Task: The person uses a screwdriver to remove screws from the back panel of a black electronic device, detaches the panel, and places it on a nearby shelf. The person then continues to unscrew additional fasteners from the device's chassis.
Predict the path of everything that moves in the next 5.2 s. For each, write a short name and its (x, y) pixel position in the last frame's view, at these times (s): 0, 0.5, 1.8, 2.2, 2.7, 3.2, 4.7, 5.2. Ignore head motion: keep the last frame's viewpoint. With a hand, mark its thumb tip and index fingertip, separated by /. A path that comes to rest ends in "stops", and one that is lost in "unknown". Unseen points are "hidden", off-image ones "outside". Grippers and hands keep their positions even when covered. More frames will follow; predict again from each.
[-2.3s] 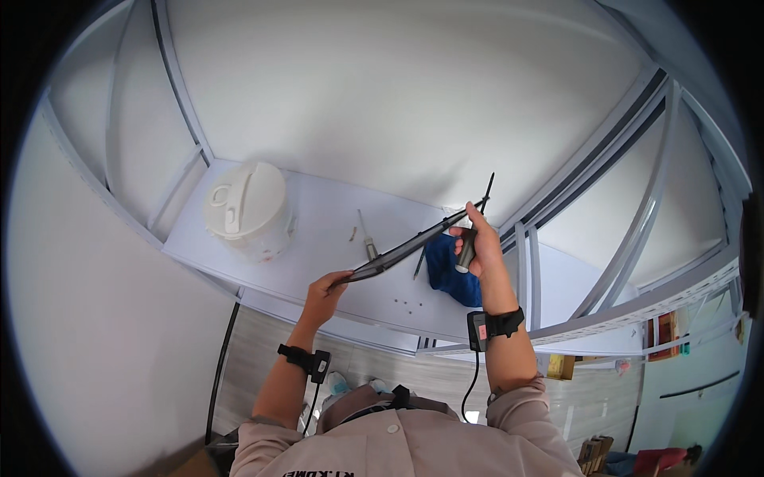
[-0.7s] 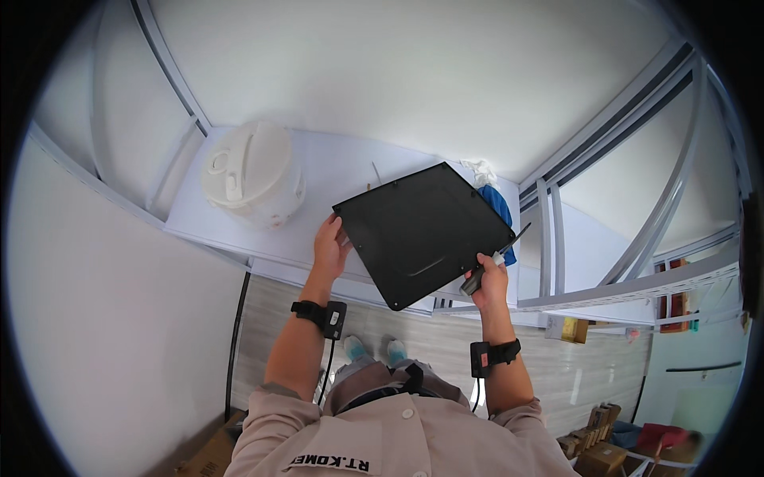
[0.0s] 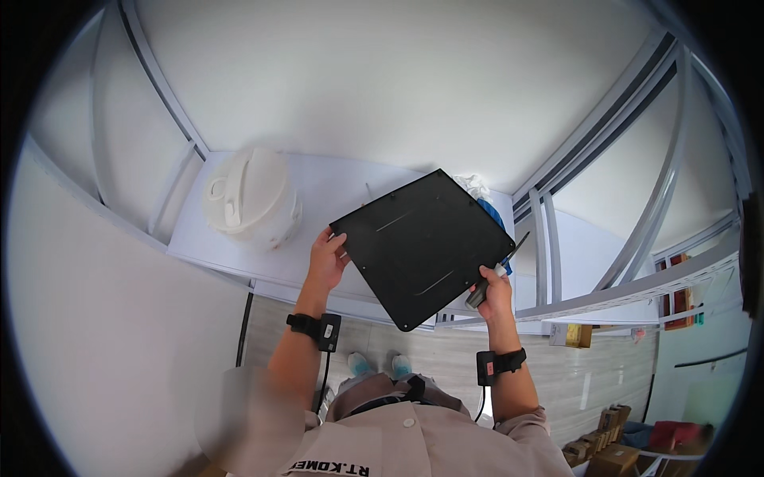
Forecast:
black plastic panel: (421, 247) (426, 235) (390, 176) (364, 150) (413, 146) (441, 155) stops
gray-handled screwdriver with black shaft: (498, 272) (518, 250) (521, 246) (531, 258) (537, 266) (548, 286) (509, 247) (430, 321)
left hand: (342, 233)/(341, 223) (324, 216)/(328, 194) (326, 217)/(325, 213) (322, 202)/(321, 200) (360, 180)/(359, 179) (388, 174)/(385, 175) (342, 243)/(336, 228) (394, 329)/(392, 317)
right hand: (482, 267)/(485, 263) (510, 240)/(506, 245) (511, 240)/(503, 232) (519, 253)/(512, 247) (526, 262)/(519, 257) (538, 281)/(534, 275) (499, 246)/(491, 240) (432, 339)/(422, 328)

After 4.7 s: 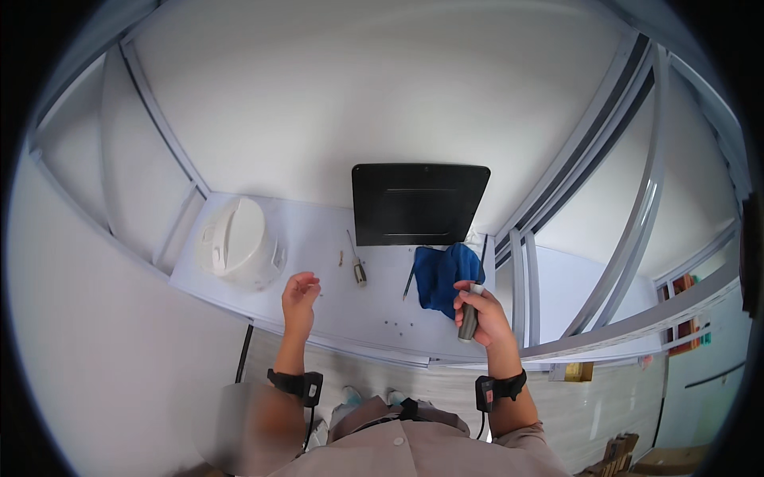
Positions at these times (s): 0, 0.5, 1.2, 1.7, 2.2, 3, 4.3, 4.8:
gray-handled screwdriver with black shaft: (475, 293) (393, 364) (367, 464) (375, 469) (376, 439) (382, 426) (396, 410) (403, 412)
left hand: (316, 288)/(311, 275) (358, 370)/(359, 358) (370, 463)/(372, 454) (380, 471)/(380, 463) (383, 440)/(383, 430) (388, 429)/(388, 421) (398, 412)/(400, 402) (406, 415)/(407, 405)
right hand: (463, 292)/(457, 286) (393, 381)/(387, 370) outside/(365, 471) outside (428, 407)/(428, 407) (423, 388)/(424, 383) (426, 392)/(428, 388) (420, 391)/(421, 392)

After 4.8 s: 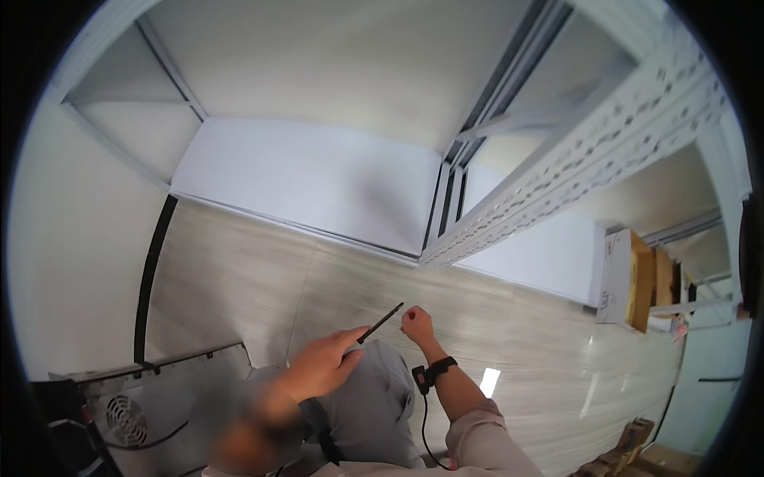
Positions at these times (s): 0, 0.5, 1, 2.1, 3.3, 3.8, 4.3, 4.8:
gray-handled screwdriver with black shaft: (353, 346) outside hidden hidden hidden hidden (112, 394) (135, 381)
small metal screw: (408, 315) outside hidden hidden hidden hidden hidden hidden
right hand: (406, 316)/(407, 317) outside unknown

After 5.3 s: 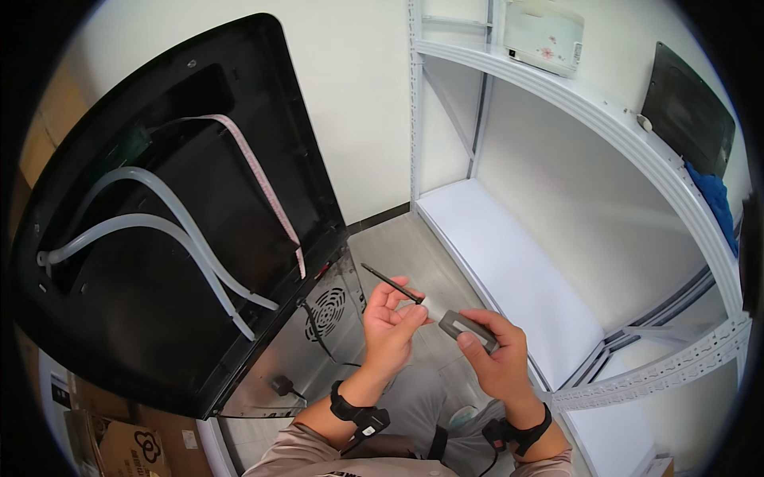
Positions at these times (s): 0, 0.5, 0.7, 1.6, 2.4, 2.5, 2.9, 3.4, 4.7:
gray-handled screwdriver with black shaft: (434, 310) (423, 296) (420, 291) (423, 288) (420, 287) (418, 292) (419, 286) (425, 287) (428, 288)
left hand: (418, 311)/(402, 280) (411, 294)/(383, 260) (410, 290)/(373, 255) (410, 286)/(365, 250) (407, 286)/(375, 248) (406, 287)/(388, 254) (418, 290)/(422, 275) (421, 290)/(423, 266) (436, 298)/(428, 269)
right hand: (461, 336)/(463, 317) (450, 321)/(453, 304) (449, 315)/(452, 298) (450, 310)/(451, 293) (447, 312)/(450, 292) (443, 314)/(443, 299) (449, 319)/(446, 293) (466, 315)/(467, 300) (465, 318)/(469, 294)

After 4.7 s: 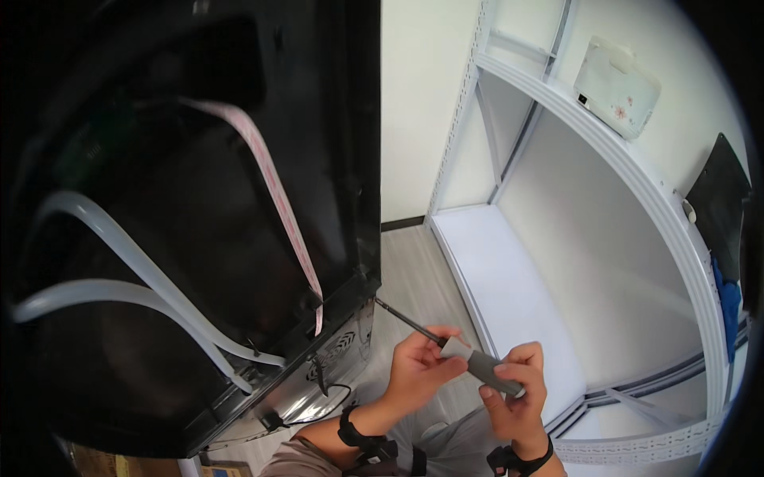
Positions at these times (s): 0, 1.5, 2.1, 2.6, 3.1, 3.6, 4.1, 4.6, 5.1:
gray-handled screwdriver with black shaft: (455, 349) (456, 346) (455, 345) (457, 351) (476, 365) (493, 373) (468, 366) (453, 355) (448, 350)
small metal screw: (375, 298) (378, 295) (378, 288) (382, 291) (396, 310) (397, 322) (395, 338) (392, 354) hidden
left hand: (461, 361)/(458, 327) (380, 304)/(399, 283) (376, 295)/(389, 284) (378, 298)/(389, 281) (386, 313)/(401, 307) (383, 320)/(400, 305) (381, 337)/(402, 319) (376, 330)/(402, 324) (403, 335)/(413, 318)
right hand: (485, 387)/(498, 370) (482, 385)/(505, 361) (481, 378)/(506, 349) (474, 392)/(496, 363) (498, 398)/(512, 373) (513, 406)/(533, 384) (488, 400)/(508, 377) (477, 392)/(496, 368) (476, 386)/(490, 364)

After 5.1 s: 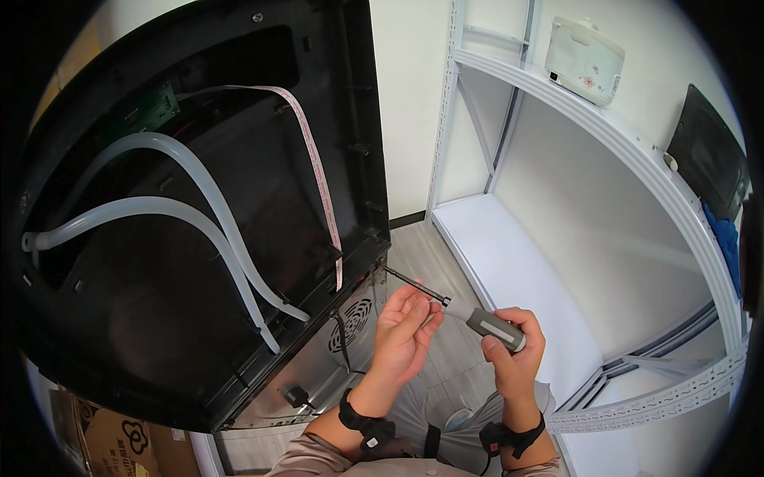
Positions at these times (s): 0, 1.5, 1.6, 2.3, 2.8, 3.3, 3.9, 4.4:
left hand: (414, 298)/(421, 283) (418, 285)/(427, 285) (418, 286)/(426, 285) (413, 285)/(423, 286) (413, 283)/(428, 289) (414, 280)/(433, 283) (421, 282)/(439, 284) (420, 283)/(435, 287)
right hand: (488, 339)/(498, 317) (491, 333)/(497, 321) (490, 334)/(497, 321) (481, 341)/(495, 320) (497, 332)/(508, 311) (492, 341)/(509, 317) (494, 331)/(506, 314) (501, 326)/(511, 307)

